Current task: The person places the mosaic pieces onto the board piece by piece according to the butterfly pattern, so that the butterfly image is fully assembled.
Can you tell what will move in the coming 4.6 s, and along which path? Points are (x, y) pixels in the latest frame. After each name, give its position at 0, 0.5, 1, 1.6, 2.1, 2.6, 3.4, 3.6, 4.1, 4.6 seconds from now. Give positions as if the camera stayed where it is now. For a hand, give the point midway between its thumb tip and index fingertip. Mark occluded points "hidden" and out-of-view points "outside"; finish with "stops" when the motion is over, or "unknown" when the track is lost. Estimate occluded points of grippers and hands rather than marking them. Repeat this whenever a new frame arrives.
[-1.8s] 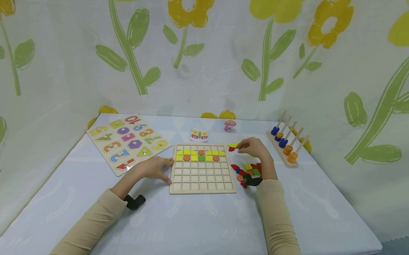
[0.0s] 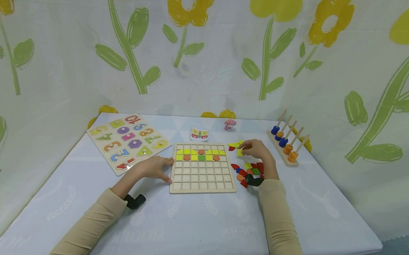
yellow square mosaic piece: (240, 152) (226, 156) stops
yellow quarter-circle mosaic piece: (232, 145) (232, 145) (232, 145) (232, 145) (232, 145) (232, 145) (231, 141) (225, 140) (200, 147) (181, 161)
right hand: (239, 151) (226, 154) (223, 155) (225, 155) (240, 140) (236, 140) (228, 142) (222, 140) (199, 147) (180, 160)

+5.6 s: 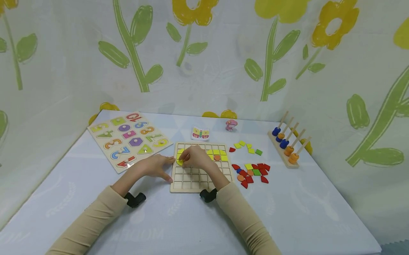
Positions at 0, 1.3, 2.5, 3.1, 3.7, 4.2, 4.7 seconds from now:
yellow square mosaic piece: (238, 145) (238, 145) (238, 147) (234, 144) (204, 153) (192, 160) (189, 162)
right hand: (179, 164) (202, 147) (237, 149) (232, 142) (204, 152) (190, 158) (187, 160)

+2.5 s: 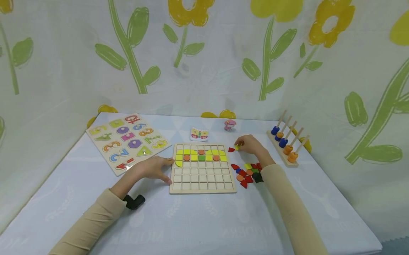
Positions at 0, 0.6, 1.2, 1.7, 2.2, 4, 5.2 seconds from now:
yellow square mosaic piece: (237, 147) (233, 144) (202, 153) (191, 161) (187, 163) stops
right hand: (236, 149) (231, 142) (203, 152) (189, 159) (185, 161) (223, 155) (246, 166)

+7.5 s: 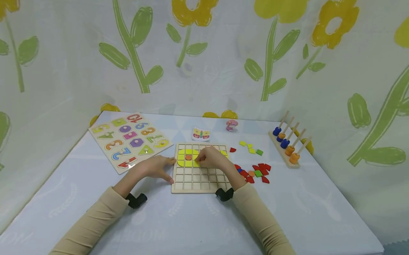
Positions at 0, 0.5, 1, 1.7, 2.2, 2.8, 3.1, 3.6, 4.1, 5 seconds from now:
green square mosaic piece: (259, 152) (259, 152) (259, 152) (259, 152) (259, 153) (257, 154) (253, 148) (228, 151) (207, 160) (204, 164)
right hand: (195, 164) (200, 161) (227, 143) (259, 148) (257, 155) (257, 153) (252, 147) (227, 148) (206, 159) (204, 163)

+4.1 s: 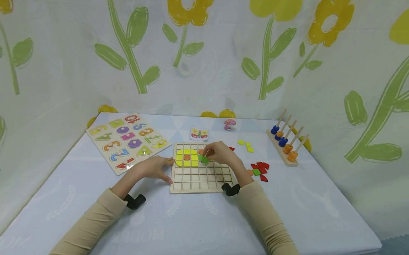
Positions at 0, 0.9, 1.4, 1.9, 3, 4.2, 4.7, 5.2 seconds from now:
yellow square mosaic piece: (250, 149) (250, 149) (250, 149) hidden (249, 152) (216, 158) (210, 162) (210, 163)
right hand: (204, 159) (202, 163) (217, 151) (241, 145) (248, 153) (215, 156) (208, 161) (209, 164)

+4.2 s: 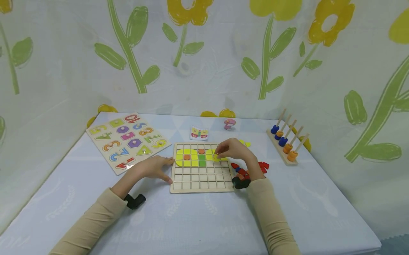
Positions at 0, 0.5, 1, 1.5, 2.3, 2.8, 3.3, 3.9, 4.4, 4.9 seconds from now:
yellow square mosaic piece: (216, 157) (210, 162) stops
yellow square mosaic piece: (242, 141) (242, 141) (242, 141) (242, 141) (242, 141) (242, 141) (241, 145) (239, 147) (229, 151) (218, 160)
right hand: (215, 156) (208, 161) (209, 163) (209, 162) (234, 144) (240, 143) (239, 147) (237, 147) (227, 149) (217, 159)

